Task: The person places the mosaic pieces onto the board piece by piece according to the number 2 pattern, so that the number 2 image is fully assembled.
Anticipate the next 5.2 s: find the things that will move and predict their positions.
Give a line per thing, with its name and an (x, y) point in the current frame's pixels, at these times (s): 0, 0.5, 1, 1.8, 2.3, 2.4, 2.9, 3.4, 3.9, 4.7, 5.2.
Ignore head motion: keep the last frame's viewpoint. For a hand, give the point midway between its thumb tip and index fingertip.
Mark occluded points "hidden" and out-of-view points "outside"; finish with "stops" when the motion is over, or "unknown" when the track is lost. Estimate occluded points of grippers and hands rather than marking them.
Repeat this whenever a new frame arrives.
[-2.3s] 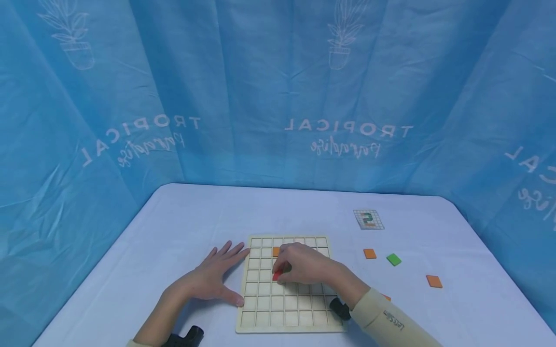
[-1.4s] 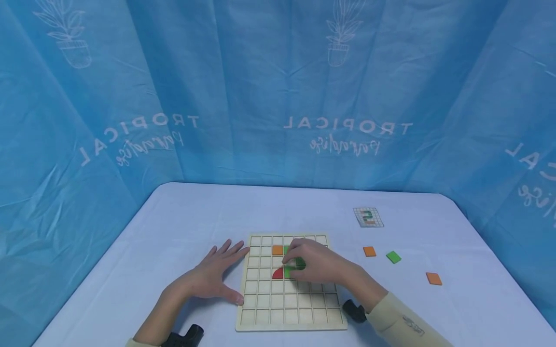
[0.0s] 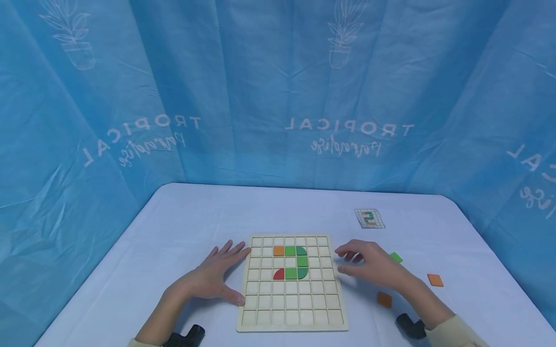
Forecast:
green square tile: (396, 257) (396, 257) (396, 257) (395, 258) (395, 260) (393, 260) (376, 257) (352, 262) (339, 263) (309, 267) (289, 275)
right hand: (330, 260) (350, 259) (375, 254) (385, 260) (385, 261) (384, 260) (366, 257) (344, 261) (332, 263) (301, 266) (282, 275)

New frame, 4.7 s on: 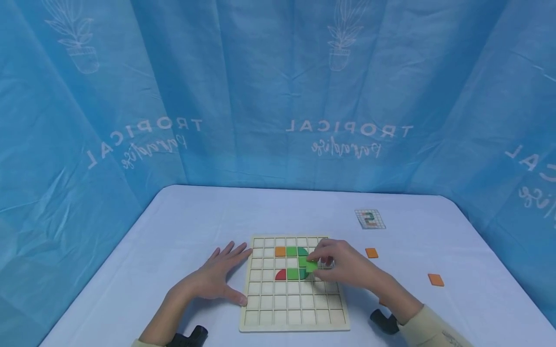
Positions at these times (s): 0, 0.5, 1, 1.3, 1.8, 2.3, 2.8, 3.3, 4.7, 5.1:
green square tile: (311, 267) (291, 275) (283, 285) stops
right hand: (303, 266) (283, 275) (274, 285) (271, 289) (272, 288) (296, 278) (318, 269) (345, 257) (360, 254) (359, 256)

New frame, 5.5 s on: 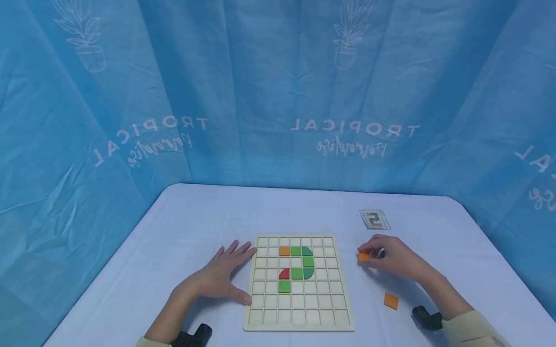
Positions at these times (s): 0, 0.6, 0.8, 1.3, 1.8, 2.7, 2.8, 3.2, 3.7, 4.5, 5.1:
orange square tile: (364, 256) (345, 260) (342, 262) (332, 265) (316, 274) (300, 288) (298, 289) (291, 296) (285, 300) stops
right hand: (355, 257) (337, 260) (333, 261) (323, 263) (307, 274) (290, 288) (287, 290) (280, 297) (275, 302) (282, 299) (322, 281)

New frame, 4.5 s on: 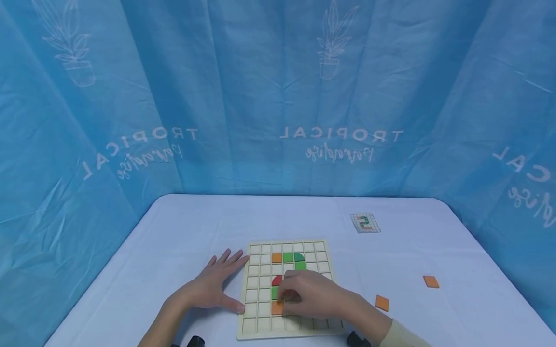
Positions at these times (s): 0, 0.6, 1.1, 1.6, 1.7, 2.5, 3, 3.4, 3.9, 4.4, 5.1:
orange square tile: (382, 303) (382, 303) (382, 303) (382, 303) (382, 303) (383, 301) (383, 300) (382, 299) (380, 298) (372, 295) (356, 289)
right hand: (274, 305) (313, 285) (344, 283) (365, 292) (367, 295) (372, 301) (371, 301) (369, 300) (366, 298) (358, 294) (345, 289)

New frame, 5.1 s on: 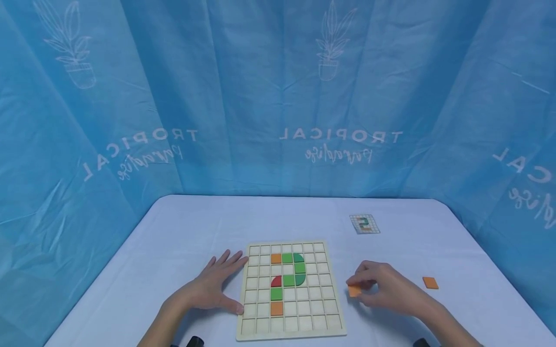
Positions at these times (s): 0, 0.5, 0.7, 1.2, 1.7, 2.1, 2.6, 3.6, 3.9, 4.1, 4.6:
orange square tile: (354, 290) (346, 289) (341, 289) (326, 292) (309, 298) (300, 302) (291, 307) stops
right hand: (343, 290) (333, 289) (330, 289) (315, 292) (299, 298) (289, 302) (281, 308) (286, 304) (302, 298) (314, 294) (346, 286)

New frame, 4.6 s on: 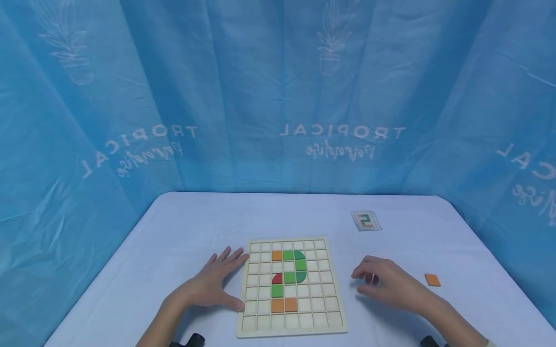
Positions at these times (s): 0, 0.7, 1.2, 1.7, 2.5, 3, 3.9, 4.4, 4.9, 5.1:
orange square tile: (433, 280) (433, 280) (433, 280) (433, 280) (430, 284) (420, 284) (384, 284) (365, 284) (350, 284) (344, 284)
right hand: (347, 284) (383, 275) (400, 268) (407, 273) (418, 284) (409, 284) (373, 283) (355, 283) (340, 284) (334, 284)

